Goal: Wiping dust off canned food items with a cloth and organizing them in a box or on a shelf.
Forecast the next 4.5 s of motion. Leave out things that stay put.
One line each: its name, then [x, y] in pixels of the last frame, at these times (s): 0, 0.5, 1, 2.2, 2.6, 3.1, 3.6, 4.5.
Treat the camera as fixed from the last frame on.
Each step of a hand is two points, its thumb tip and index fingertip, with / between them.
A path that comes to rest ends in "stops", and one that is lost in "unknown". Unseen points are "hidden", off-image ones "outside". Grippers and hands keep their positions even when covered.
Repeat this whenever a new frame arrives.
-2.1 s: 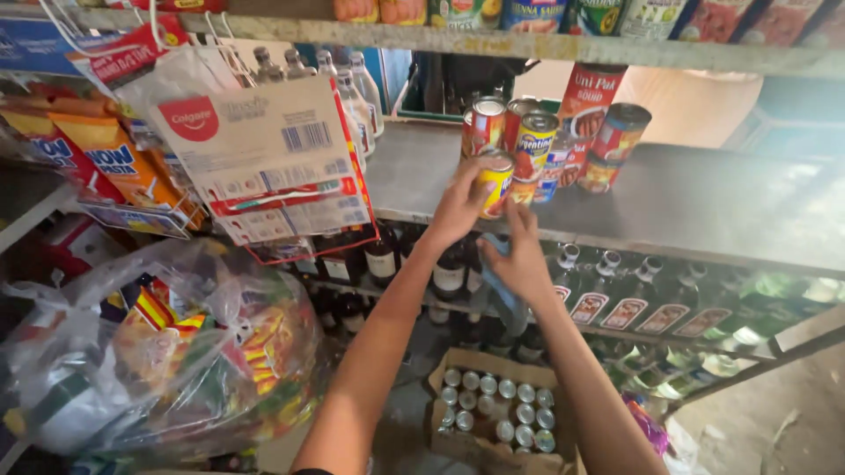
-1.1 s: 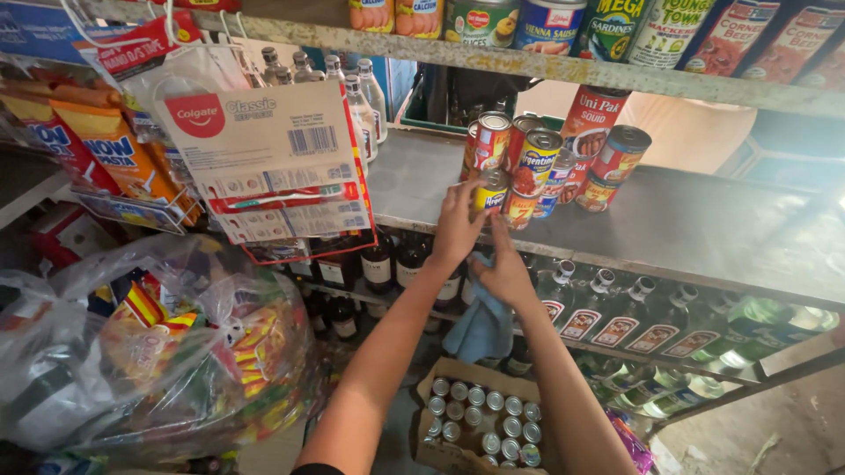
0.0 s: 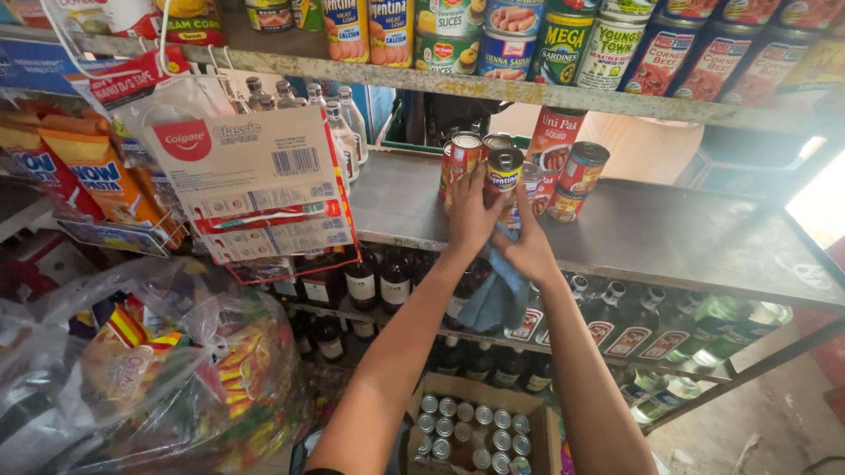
blue cloth: [496, 296] [483, 296] [486, 306] [467, 302] [478, 306] [510, 317] [509, 314] [499, 324]
yellow Argentina can: [503, 177] [485, 174] [480, 175] [463, 174] stops
left hand: [506, 194]/[481, 160] [488, 197]/[466, 156] [478, 201]/[459, 160] [460, 210]/[450, 173] [460, 208]/[440, 170] [491, 247]/[491, 215] [500, 249]/[482, 202] [497, 250]/[486, 221]
right hand: [493, 234]/[524, 182] [475, 236]/[506, 177] [472, 240]/[499, 176] [453, 245]/[477, 191] [469, 251]/[489, 206] [509, 260]/[519, 226] [502, 258]/[503, 224] [494, 264]/[493, 228]

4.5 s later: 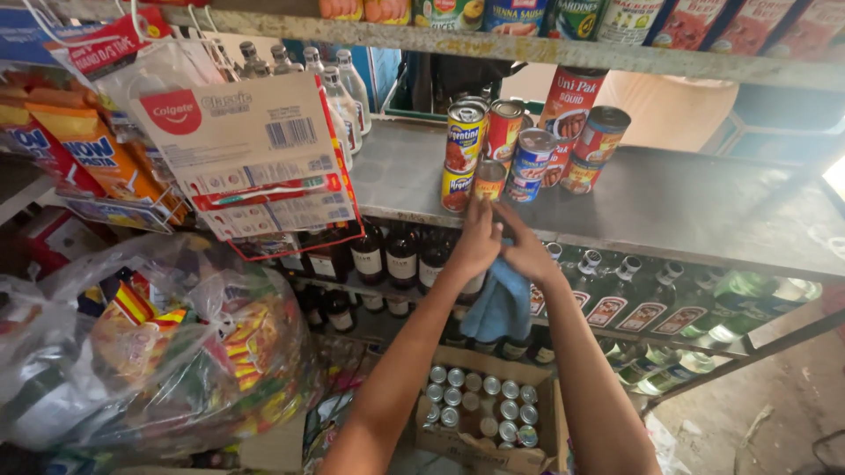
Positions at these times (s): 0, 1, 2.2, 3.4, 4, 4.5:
blue cloth: [499, 303] [476, 351] [494, 362] [512, 376] [532, 401] [555, 430]
left hand: [498, 226]/[486, 195] [472, 344]/[478, 326] [464, 343]/[465, 339] [442, 354]/[460, 356] [477, 423]/[484, 416] [483, 426]/[491, 404]
right hand: [494, 241]/[493, 203] [487, 338]/[492, 335] [502, 347]/[496, 344] [535, 376]/[540, 365] [524, 406]/[539, 404] [515, 420]/[513, 408]

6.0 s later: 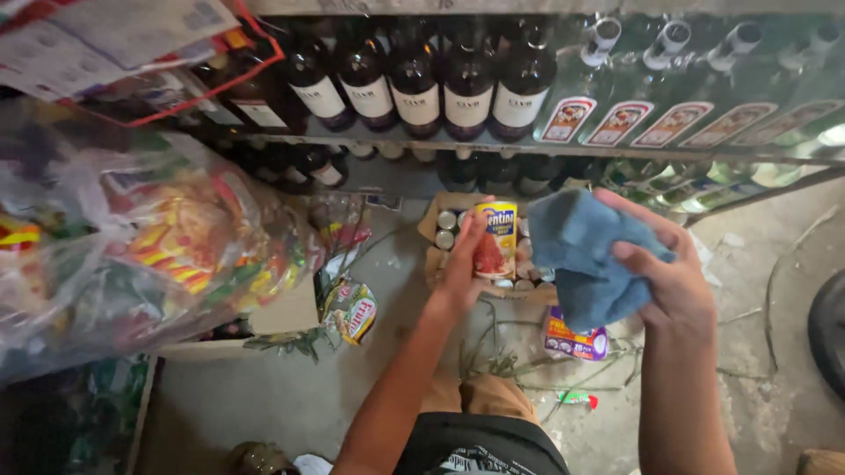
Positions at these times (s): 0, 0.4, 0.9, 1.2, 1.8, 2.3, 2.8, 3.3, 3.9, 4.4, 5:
blue cloth: [591, 257] [485, 248] [491, 277] [476, 322] [488, 321] [475, 315] [481, 309] [481, 302] [505, 272] [509, 277] [510, 292]
yellow Argentina can: [495, 240] [485, 255] [473, 274] [475, 243] [481, 243] [476, 234] [477, 243] [476, 240] [485, 252] [485, 249] [461, 237]
left hand: [478, 218]/[493, 202] [469, 231]/[484, 213] [457, 234]/[480, 221] [435, 212]/[466, 200] [444, 211]/[485, 207] [453, 207]/[470, 190] [456, 216]/[465, 205] [443, 208]/[467, 198] [461, 220]/[493, 204] [465, 215]/[498, 205] [428, 220]/[452, 212]
right hand: [616, 253]/[603, 199] [476, 309]/[470, 273] [484, 302]/[479, 256] [484, 355]/[468, 317] [488, 339]/[473, 305] [478, 334]/[463, 303] [482, 327]/[462, 293] [477, 322]/[462, 289] [505, 287]/[490, 252] [509, 283]/[491, 247] [511, 283]/[509, 248]

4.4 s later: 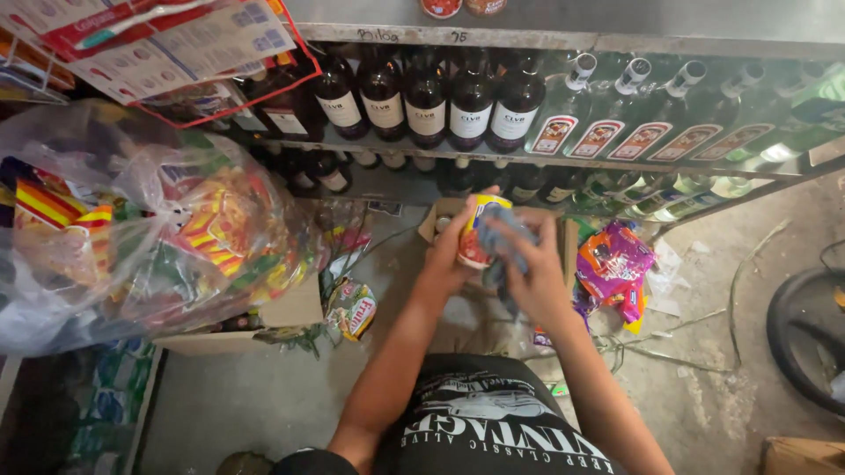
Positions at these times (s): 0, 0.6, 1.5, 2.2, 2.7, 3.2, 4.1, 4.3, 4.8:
blue cloth: [504, 248] [504, 264] [517, 240] [516, 259] [534, 248] [542, 240] [532, 244] [502, 273] [503, 271]
yellow Argentina can: [482, 231] [460, 224] [472, 234] [477, 236] [476, 232] [469, 229] [491, 239] [485, 233] [482, 232]
left hand: [466, 200]/[494, 194] [431, 208]/[452, 203] [450, 217]/[485, 219] [454, 213]/[489, 219] [452, 210]/[485, 212] [485, 225]/[470, 197] [497, 251]/[501, 216] [492, 243]/[492, 215] [489, 238]/[489, 214]
right hand: [504, 254]/[490, 222] [505, 256]/[504, 227] [509, 258]/[489, 218] [509, 279]/[477, 247] [520, 260]/[492, 223] [547, 241]/[536, 195] [503, 243]/[507, 216] [489, 266]/[491, 243] [493, 277]/[487, 243]

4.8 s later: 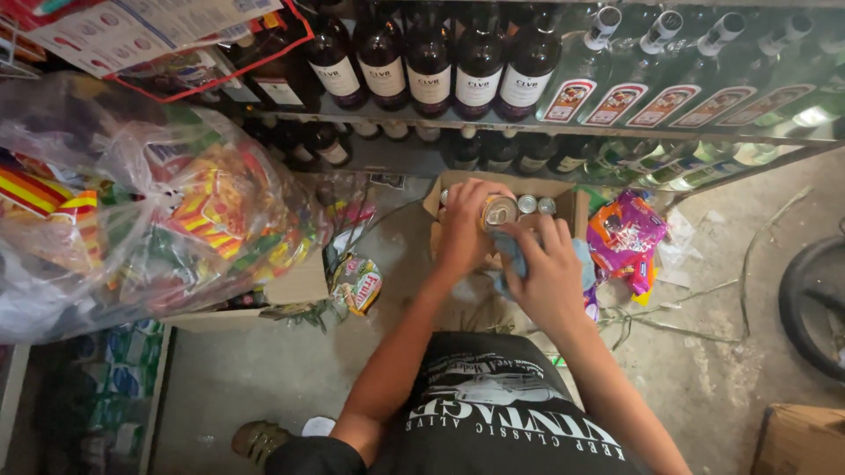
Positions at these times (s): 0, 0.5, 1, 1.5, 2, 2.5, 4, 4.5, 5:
blue cloth: [522, 257] [520, 258] [530, 251] [546, 239] [547, 249] [540, 250] [558, 227] [516, 226] [524, 216]
yellow Argentina can: [498, 214] [492, 215] [496, 221] [498, 222] [487, 214] [495, 215] [496, 216] [477, 217] [485, 222]
left hand: [505, 220]/[506, 195] [497, 221]/[500, 196] [503, 231]/[509, 203] [506, 239]/[510, 202] [509, 233]/[497, 197] [506, 223]/[505, 198] [515, 235]/[508, 196] [457, 172]/[492, 178] [454, 180]/[495, 194]
right hand: [511, 263]/[505, 227] [498, 261]/[497, 228] [507, 254]/[510, 228] [516, 235]/[516, 208] [508, 259]/[501, 229] [492, 259]/[492, 226] [538, 221]/[542, 194] [501, 223]/[503, 198] [503, 208]/[504, 185]

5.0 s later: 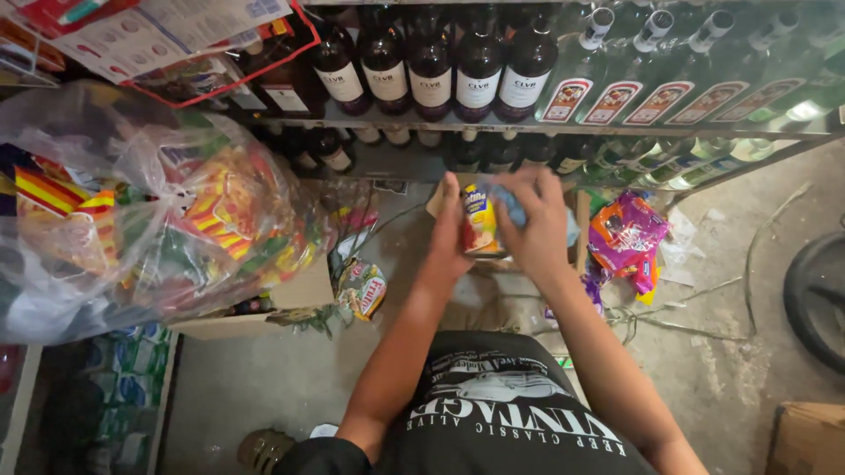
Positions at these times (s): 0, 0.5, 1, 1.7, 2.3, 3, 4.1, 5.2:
blue cloth: [518, 211] [520, 197] [520, 211] [509, 234] [506, 244] [493, 254] [590, 107] [555, 131]
yellow Argentina can: [481, 219] [485, 216] [493, 224] [485, 210] [480, 206] [467, 183] outside outside
left hand: [449, 178]/[490, 191] [461, 193]/[485, 195] [482, 195]/[499, 183] [470, 182]/[490, 171] [468, 184]/[488, 181] [446, 167]/[481, 154] outside outside
right hand: [497, 204]/[497, 180] [509, 194]/[511, 171] [512, 206]/[512, 181] [499, 226]/[501, 204] [498, 230]/[497, 206] [494, 222]/[498, 209] [576, 16]/outside [539, 20]/outside

